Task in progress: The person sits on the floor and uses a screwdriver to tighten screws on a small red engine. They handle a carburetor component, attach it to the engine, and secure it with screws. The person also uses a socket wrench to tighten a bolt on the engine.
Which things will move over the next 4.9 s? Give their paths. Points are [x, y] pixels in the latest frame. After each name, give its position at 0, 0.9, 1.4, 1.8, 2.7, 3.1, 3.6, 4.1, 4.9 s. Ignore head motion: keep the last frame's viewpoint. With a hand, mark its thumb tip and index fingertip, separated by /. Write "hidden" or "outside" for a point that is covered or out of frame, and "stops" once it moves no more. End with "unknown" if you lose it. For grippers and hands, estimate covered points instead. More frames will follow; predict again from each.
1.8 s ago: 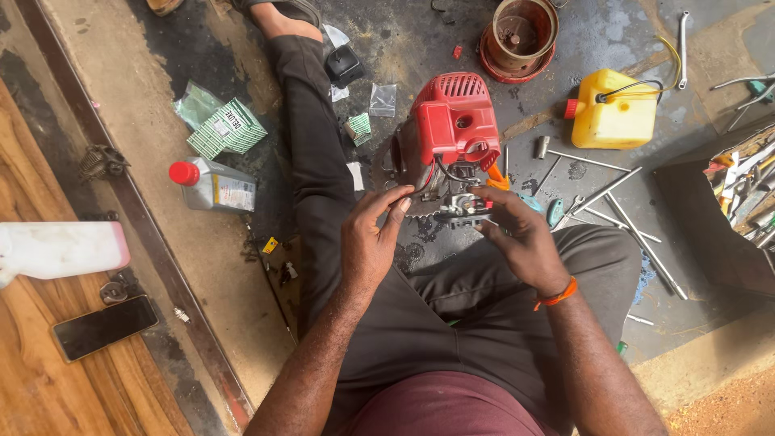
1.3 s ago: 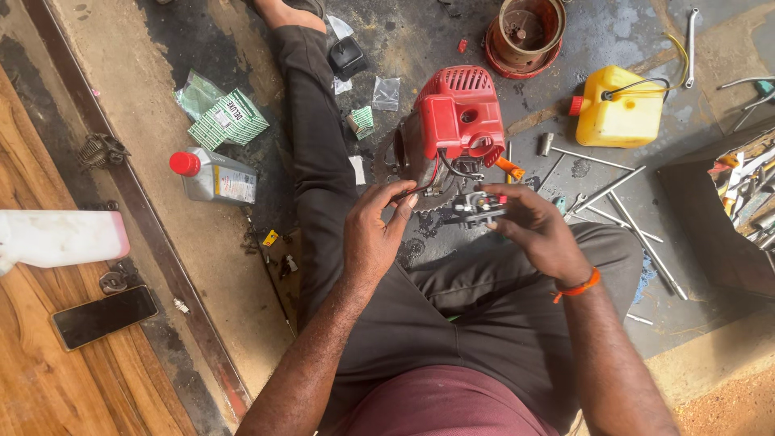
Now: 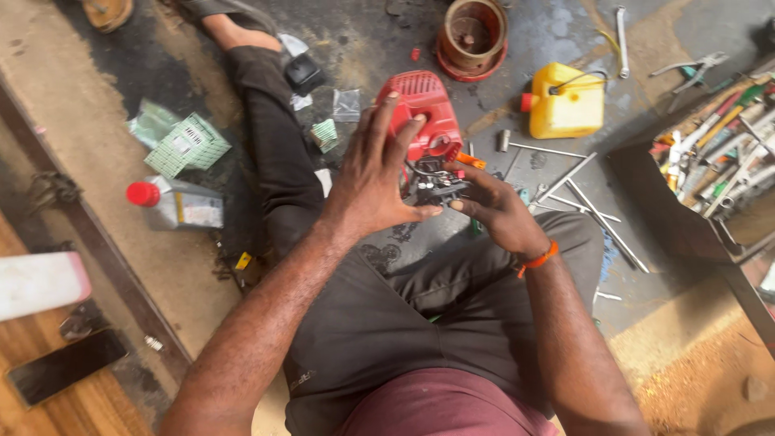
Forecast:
small red engine: [414, 127] [390, 108] [395, 107] [393, 108] [383, 107] [387, 112] stops
carburetor with black plate: [438, 187] [437, 159] [436, 153] [435, 153] [427, 151] [431, 155] stops
teal T-handle screwdriver: [510, 167] [510, 167] [510, 167] [510, 167] [579, 198] [584, 305] [623, 277] [510, 215] [501, 193]
left hand: [436, 217]/[417, 117] [457, 178]/[401, 100] [451, 170]/[400, 102] [449, 169]/[398, 102] [442, 168]/[387, 104] [445, 173]/[392, 107] stops
right hand: [454, 208]/[445, 167] [455, 173]/[441, 138] [461, 162]/[445, 130] [524, 173]/[530, 170] [562, 204]/[561, 194] [590, 319]/[580, 295] [646, 292]/[613, 281] [495, 234]/[495, 211] [505, 223]/[491, 203]

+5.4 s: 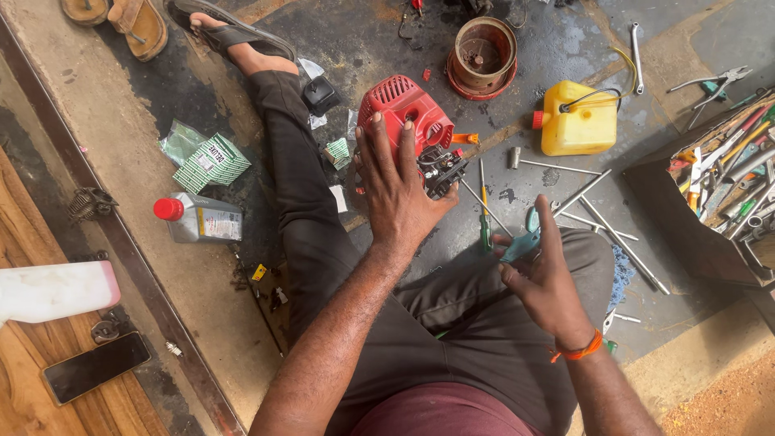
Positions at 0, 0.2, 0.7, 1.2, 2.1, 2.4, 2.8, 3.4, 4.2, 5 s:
teal T-handle screwdriver: [499, 223] [495, 224] [490, 229] [485, 226] [487, 224] [488, 227] [486, 232] [486, 230] [495, 233] hidden
left hand: [457, 187]/[406, 127] [458, 187]/[406, 126] [460, 191]/[410, 128] [458, 188]/[408, 125] [458, 185]/[407, 122] [458, 187]/[407, 125] [454, 189]/[403, 128] [455, 191]/[402, 128] [450, 186]/[397, 126] [447, 203]/[409, 128]
right hand: [500, 268]/[540, 197] [505, 266]/[526, 215] [498, 271]/[543, 217] [514, 262]/[543, 227] [530, 234]/[519, 216] [507, 265]/[535, 221] [496, 264]/[540, 216] [523, 227]/[491, 212] [497, 231]/[501, 219] [447, 206]/[453, 205]

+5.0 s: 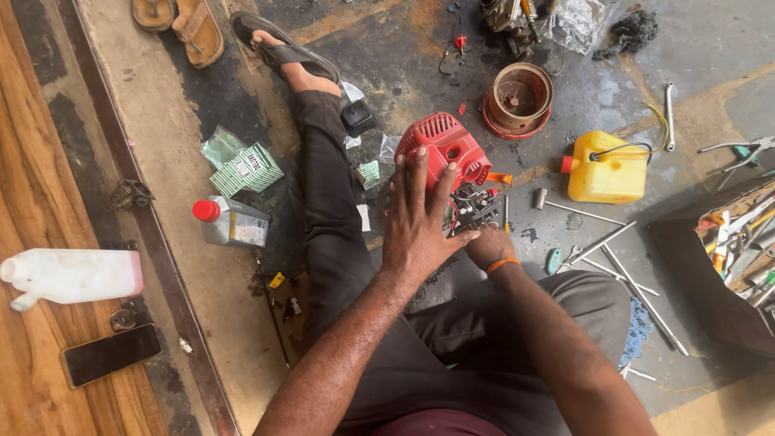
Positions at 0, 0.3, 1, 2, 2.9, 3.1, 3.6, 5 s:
small red engine: [438, 165] [435, 168] [438, 182] stops
left hand: [477, 239]/[451, 164] [477, 241]/[449, 167] [491, 243]/[505, 237] [495, 245]/[501, 247] [500, 244]/[496, 248] [497, 239]/[500, 245] [501, 238]/[493, 248] [500, 243]/[497, 251]
right hand: [469, 239]/[475, 238] [528, 287]/[519, 274] [538, 293]/[536, 284] [549, 293]/[543, 266] [542, 318]/[573, 286] [545, 295]/[547, 277] [525, 317]/[571, 283] [546, 335]/[622, 301]

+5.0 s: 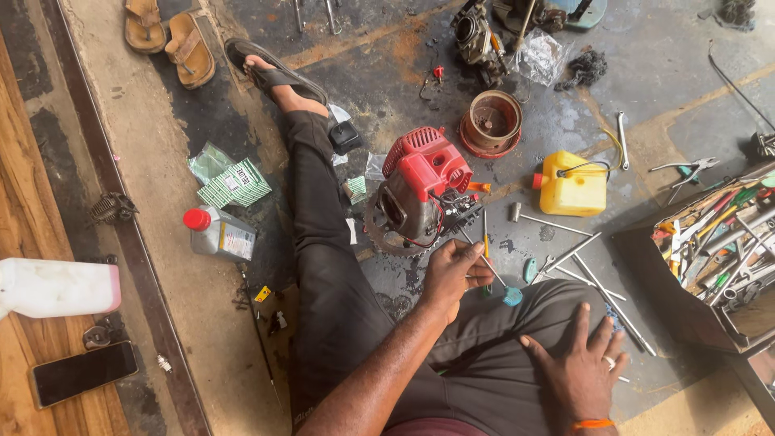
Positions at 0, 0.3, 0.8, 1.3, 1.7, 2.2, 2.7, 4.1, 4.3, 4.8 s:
left hand: [479, 245]/[477, 254] [481, 245]/[475, 253] [472, 239]/[474, 243] [473, 240]/[475, 245] [471, 238]/[473, 242] [471, 238]/[474, 244] [470, 238]/[474, 242] [465, 237]/[471, 241] stops
right hand: [526, 335]/[591, 297] [501, 315]/[523, 287] [520, 293]/[525, 277] [533, 295]/[524, 284] [512, 313]/[547, 279] [533, 287]/[513, 276] [532, 299]/[526, 292] [516, 286]/[495, 279] [514, 297]/[537, 274] [513, 282]/[492, 273]

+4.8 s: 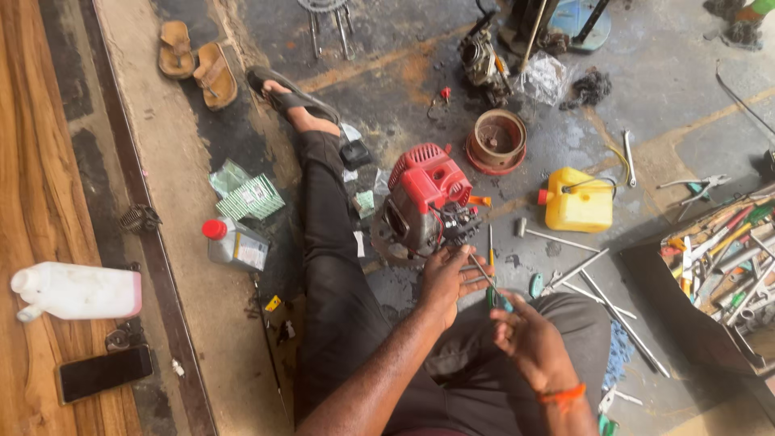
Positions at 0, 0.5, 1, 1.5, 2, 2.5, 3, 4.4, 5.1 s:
teal T-handle screwdriver: [489, 281] [490, 280] [492, 279] [495, 286] [495, 284] [493, 287] [493, 287] [506, 275] [506, 279]
left hand: [466, 251]/[473, 256] [466, 248]/[473, 254] [465, 246]/[472, 252] [469, 249]/[475, 255] [473, 250]/[476, 256] [470, 251]/[473, 256] [471, 249]/[474, 254] [484, 249]/[497, 251] [485, 249]/[495, 251]
right hand: [517, 298]/[497, 289] [500, 323]/[547, 284] [513, 288]/[485, 282] [509, 320]/[539, 290] [526, 299]/[509, 288] [512, 305]/[526, 278] [518, 297]/[495, 300] [521, 301]/[522, 284] [512, 316]/[562, 278]

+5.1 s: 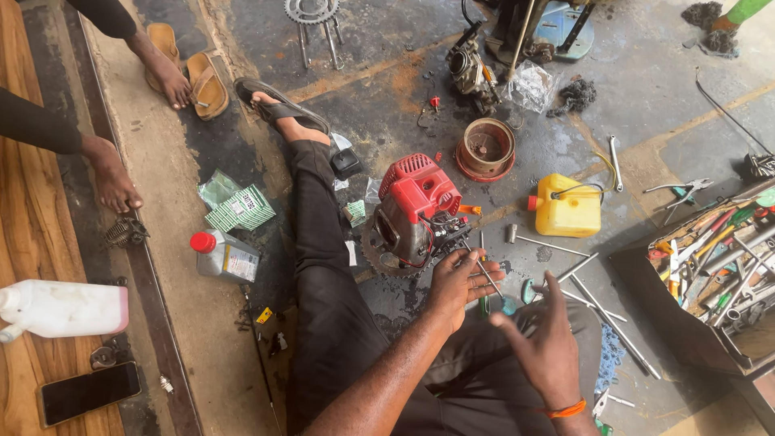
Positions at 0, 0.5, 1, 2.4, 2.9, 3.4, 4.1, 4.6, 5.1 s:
right hand: [501, 322]/[549, 282] [509, 314]/[528, 293] [523, 289]/[505, 281] [502, 324]/[543, 288] [520, 294]/[510, 284] [515, 302]/[508, 304] [526, 286]/[503, 308] [498, 315]/[530, 291] [521, 289]/[516, 297]

